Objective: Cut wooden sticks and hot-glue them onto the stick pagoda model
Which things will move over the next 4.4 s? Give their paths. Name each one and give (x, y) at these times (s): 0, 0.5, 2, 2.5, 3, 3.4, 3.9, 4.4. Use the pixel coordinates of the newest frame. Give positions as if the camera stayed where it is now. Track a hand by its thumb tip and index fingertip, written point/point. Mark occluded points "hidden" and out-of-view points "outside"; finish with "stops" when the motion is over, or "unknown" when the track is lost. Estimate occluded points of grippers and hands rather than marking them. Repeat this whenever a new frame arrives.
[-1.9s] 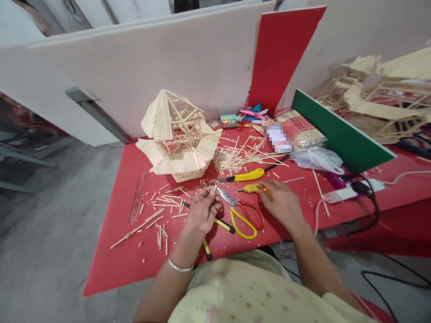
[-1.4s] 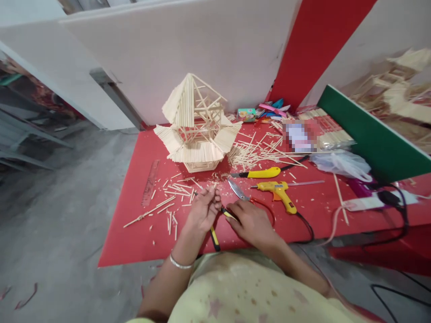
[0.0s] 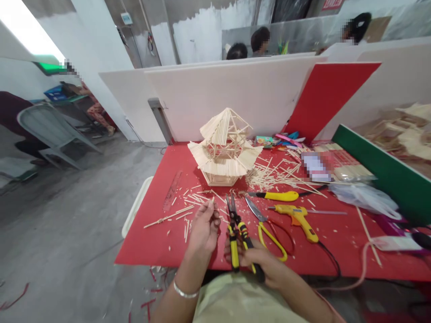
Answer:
black and yellow snips: (237, 231) hidden (227, 234) (228, 237) (231, 234) stops
short wooden stick: (212, 202) (217, 205) (214, 206) (215, 209) (220, 212) (229, 212) (240, 203) (242, 186)
left hand: (214, 202)/(213, 205) (223, 207)/(220, 208) (222, 214)/(223, 226) (221, 217)/(223, 229) (223, 213)/(225, 220) (227, 212)/(228, 218) (243, 205)/(240, 207) (244, 188)/(239, 190)

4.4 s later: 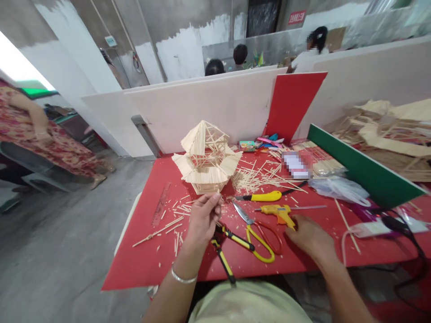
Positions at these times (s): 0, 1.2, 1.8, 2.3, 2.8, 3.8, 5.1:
yellow hot glue gun: (281, 214) (203, 123) (198, 127) stops
short wooden stick: (219, 193) (185, 153) stops
left hand: (219, 195)/(217, 196) (187, 153)/(188, 157) (189, 151)/(189, 155) (188, 152)/(189, 155) (190, 153)/(190, 155) (188, 153)/(189, 156) (191, 151)/(189, 155)
right hand: (290, 225)/(293, 219) (211, 133)/(214, 116) (209, 132)/(207, 123) stops

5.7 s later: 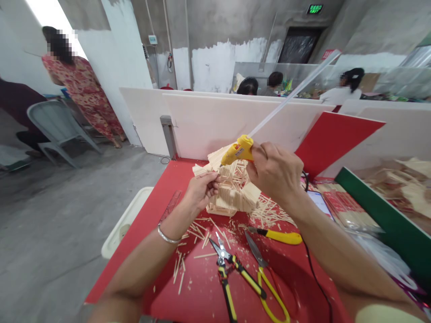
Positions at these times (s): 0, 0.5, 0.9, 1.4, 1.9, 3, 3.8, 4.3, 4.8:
yellow hot glue gun: (241, 149) (240, 151) (240, 150) (240, 151) (236, 152) (233, 153) (232, 152) (239, 152) (264, 164)
short wooden stick: (218, 172) (219, 173) (219, 172) (219, 172) (218, 172) (217, 172) (216, 173) (206, 174) (202, 186)
left hand: (218, 174)/(219, 175) (219, 173)/(219, 175) (219, 174)/(219, 175) (219, 174)/(219, 175) (219, 174)/(219, 175) (218, 174)/(218, 175) (216, 175)/(217, 175) (207, 177)/(206, 176) (204, 187)/(202, 196)
right hand: (255, 159)/(253, 150) (253, 160)/(252, 151) (254, 159)/(252, 150) (254, 160)/(251, 151) (250, 159)/(247, 148) (249, 159)/(244, 147) (248, 157)/(244, 146) (253, 159)/(250, 147) (263, 184)/(273, 168)

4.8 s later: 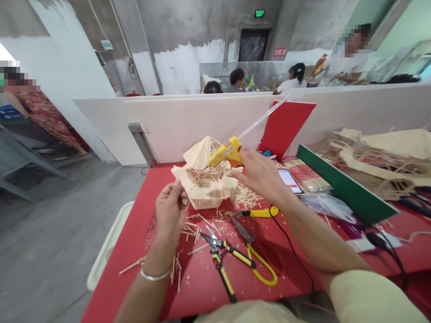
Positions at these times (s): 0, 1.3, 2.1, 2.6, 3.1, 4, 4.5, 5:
yellow hot glue gun: (230, 152) (271, 202) (273, 212) (297, 232) (283, 239) stops
short wooden stick: (179, 182) (218, 214) (218, 212) (218, 212) (219, 213) hidden hidden hidden
left hand: (180, 183)/(181, 192) (218, 216)/(212, 229) (220, 215)/(222, 214) unknown
right hand: (233, 169)/(238, 154) (278, 220)/(279, 205) (280, 229)/(285, 218) (301, 249)/(308, 242) (287, 248)/(288, 236) (235, 265)/(235, 258) (221, 291)/(223, 251) (230, 276)/(232, 241)

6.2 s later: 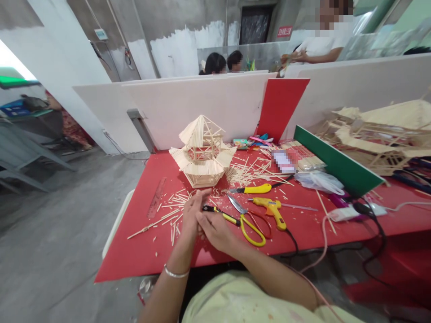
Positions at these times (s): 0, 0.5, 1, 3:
right hand: (199, 210)/(197, 226) (203, 192)/(198, 191) (202, 213)/(196, 199) (218, 167)/(217, 167)

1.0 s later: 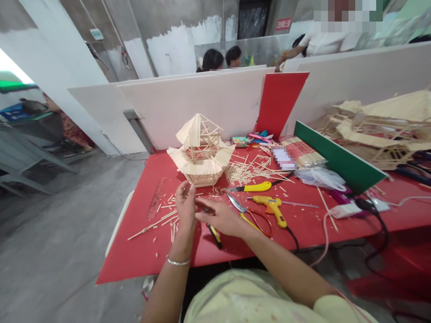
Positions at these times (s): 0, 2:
right hand: (200, 214)/(194, 199) (216, 167)/(216, 167)

